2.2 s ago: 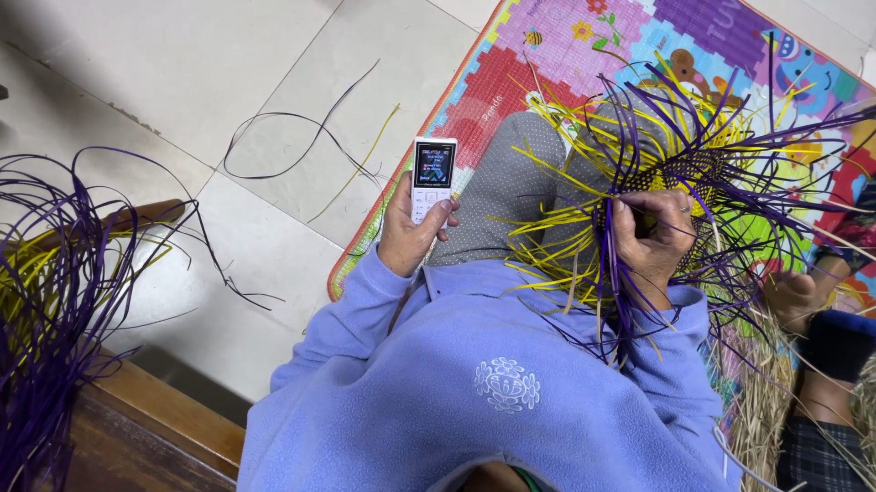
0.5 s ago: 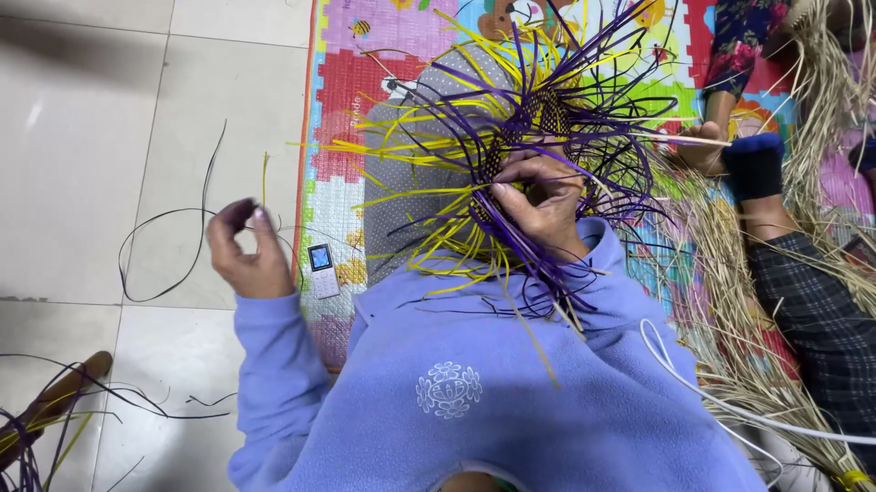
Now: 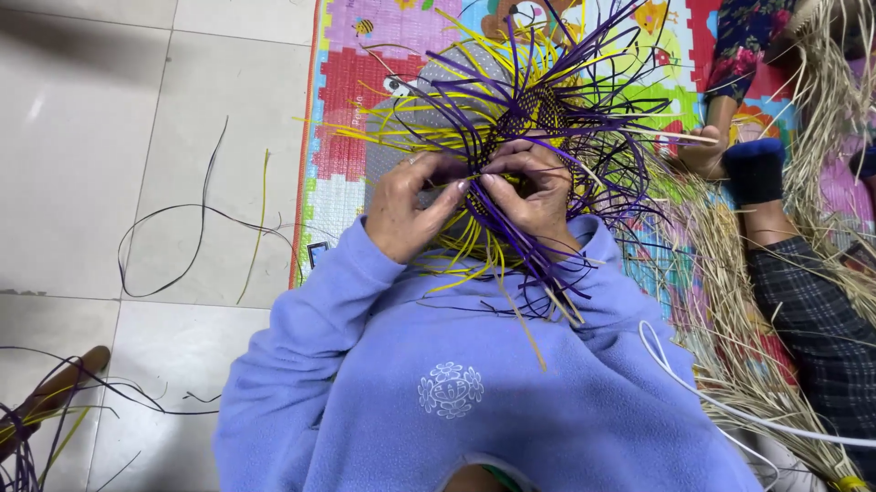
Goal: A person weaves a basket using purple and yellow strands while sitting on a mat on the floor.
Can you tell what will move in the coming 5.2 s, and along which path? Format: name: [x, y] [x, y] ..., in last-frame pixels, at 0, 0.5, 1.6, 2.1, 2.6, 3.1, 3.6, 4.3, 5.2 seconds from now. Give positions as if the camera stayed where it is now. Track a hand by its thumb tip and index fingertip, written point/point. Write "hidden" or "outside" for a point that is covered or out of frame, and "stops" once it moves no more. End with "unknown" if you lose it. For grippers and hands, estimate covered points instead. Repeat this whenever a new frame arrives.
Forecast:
left hand: [465, 184]/[463, 170] [455, 176]/[452, 176] [447, 168]/[446, 173] [450, 202]/[453, 191] [422, 175]/[426, 169] [455, 173]/[456, 171] [445, 184]/[448, 190] [446, 182]/[447, 181] [439, 184]/[448, 181]
right hand: [484, 179]/[488, 174] [517, 170]/[538, 172] [487, 156]/[489, 154] [487, 159]/[489, 155] [488, 159]/[490, 156] [486, 160]/[487, 157] [476, 168]/[477, 167] [470, 168]/[478, 165] [468, 163]/[473, 164]

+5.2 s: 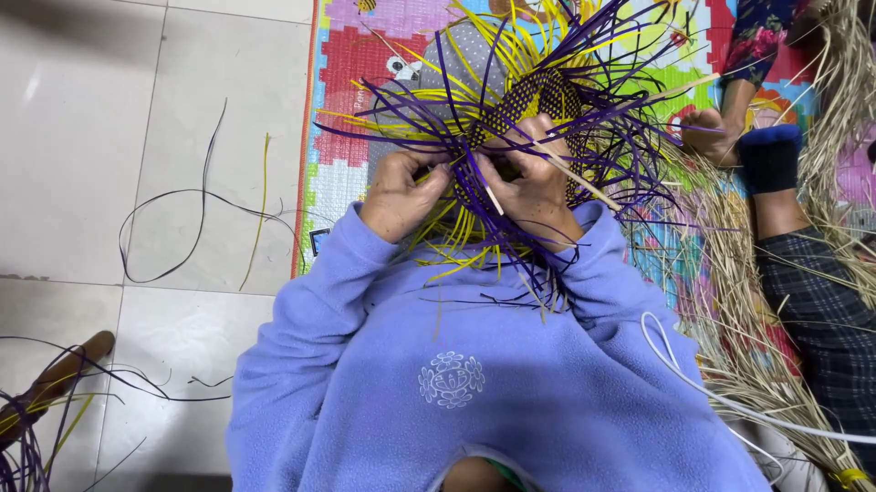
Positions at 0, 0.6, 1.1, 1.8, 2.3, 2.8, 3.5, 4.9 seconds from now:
left hand: [444, 171]/[454, 168] [434, 142]/[446, 158] [452, 162]/[449, 157] [454, 165]/[453, 162] [447, 161]/[444, 161] [440, 159]/[445, 156] [456, 156]/[459, 149] [456, 157]/[458, 162]
right hand: [475, 149]/[480, 150] [476, 145]/[483, 145] [474, 146]/[481, 149] [480, 167]/[465, 165] [462, 147]/[467, 139] [464, 148]/[467, 149] [461, 182]/[458, 169] [477, 148]/[474, 150]

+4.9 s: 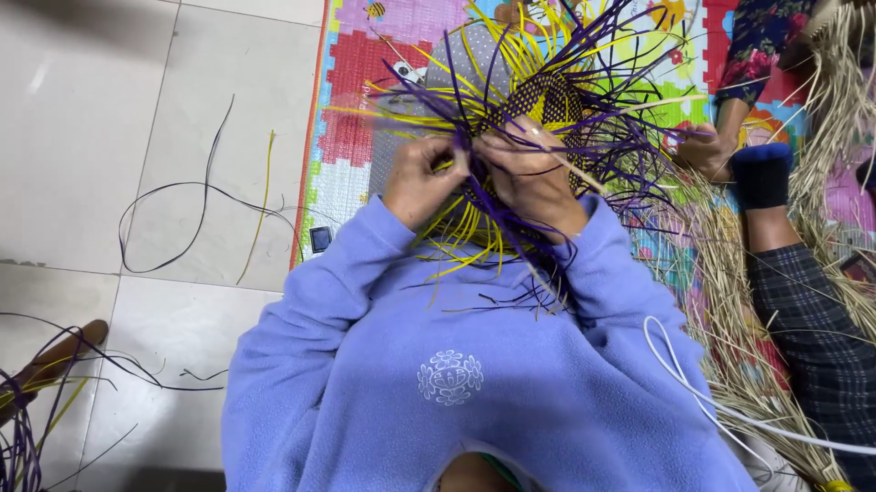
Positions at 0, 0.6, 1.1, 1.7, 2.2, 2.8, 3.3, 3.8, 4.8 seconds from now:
purple and yellow woven basket: [528, 137] [524, 138] [528, 139] [525, 141] [530, 142] [528, 157] [522, 146] [519, 141] [502, 138]
left hand: [460, 159]/[462, 163] [467, 159]/[472, 162] [468, 166]/[463, 166] [468, 172]/[460, 160] [463, 173]/[457, 163] [457, 187]/[460, 171] [447, 185]/[441, 174] [436, 183]/[435, 180] [432, 184]/[429, 190]
right hand: [482, 149]/[479, 152] [484, 153]/[492, 153] [497, 191]/[494, 192] [478, 186]/[471, 176] [480, 166]/[473, 160] [441, 237]/[422, 217] [476, 271]/[461, 254] [468, 191]/[469, 173] [441, 168]/[440, 162]

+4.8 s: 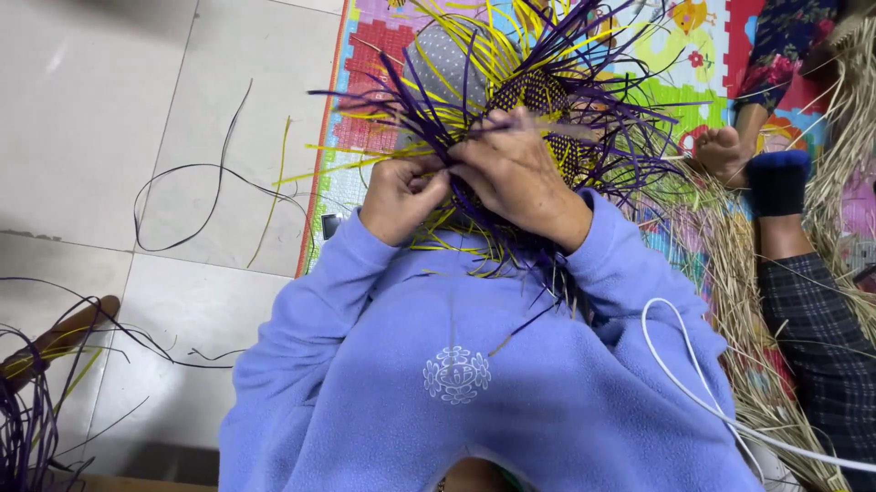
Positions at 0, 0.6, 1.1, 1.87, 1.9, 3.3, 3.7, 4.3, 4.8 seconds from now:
left hand: [446, 181]/[443, 186] [446, 179]/[447, 169] [444, 173]/[442, 174] [460, 172]/[455, 161] [460, 172]/[455, 160] [452, 179]/[447, 173] [456, 178]/[455, 169] [449, 175]/[446, 182] [458, 176]/[451, 179]
right hand: [456, 165]/[456, 159] [463, 171]/[459, 178] [458, 168]/[463, 163] [481, 176]/[479, 168] [482, 173]/[482, 163] [447, 205]/[464, 199] [465, 180]/[467, 173] [469, 185]/[464, 186] [543, 312]/[522, 307]

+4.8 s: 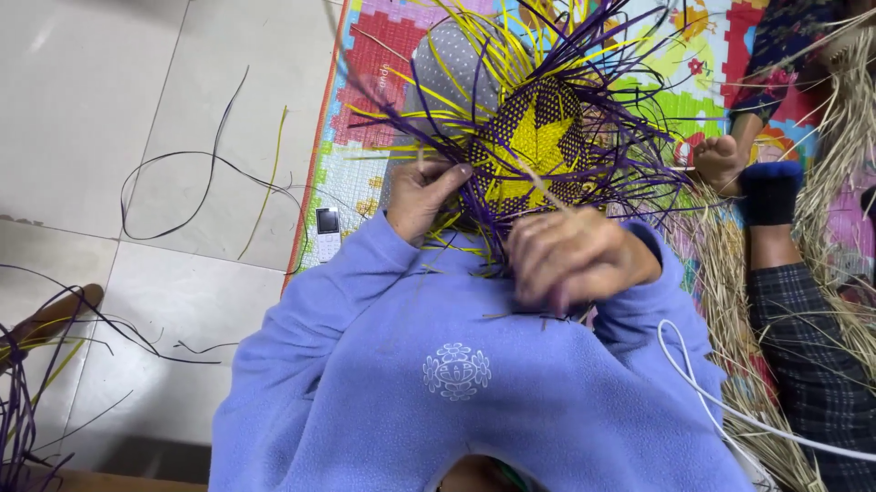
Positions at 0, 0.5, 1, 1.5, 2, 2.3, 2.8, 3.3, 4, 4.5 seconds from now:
purple and yellow woven basket: [528, 149] [528, 143] [530, 145] [546, 146] [545, 149] [541, 150] [547, 153] stops
left hand: [465, 174]/[457, 177] [465, 173]/[448, 160] [469, 182]/[462, 173] [468, 175]/[462, 165] [468, 181]/[461, 170] [466, 181]/[458, 172] [466, 180]/[458, 170] stops
right hand: [554, 311]/[532, 307] [475, 170]/[471, 157] [480, 165]/[476, 154] [485, 167]/[482, 161] [488, 166]/[481, 164] [485, 172]/[479, 170] [485, 195]/[491, 180] [500, 190]/[526, 149] [494, 209]/[533, 141] [494, 220]/[536, 158]

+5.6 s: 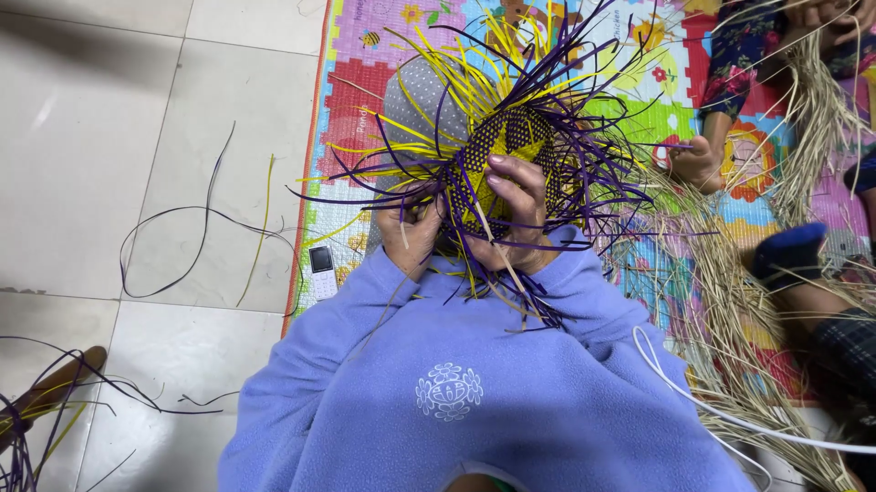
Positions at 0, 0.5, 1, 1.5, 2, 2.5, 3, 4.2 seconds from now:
left hand: [441, 198]/[431, 186] [438, 202]/[428, 189] [438, 200]/[428, 188] [443, 199]/[432, 185] [442, 196]/[432, 183] [442, 195]/[433, 189] [441, 196]/[432, 192] [417, 193]/[425, 173]
right hand: [453, 245]/[486, 177] [450, 239]/[483, 179] [447, 232]/[484, 178] [444, 192]/[440, 184] [462, 199]/[478, 170] [455, 207]/[480, 171] [451, 209]/[479, 171] [448, 200]/[448, 188]

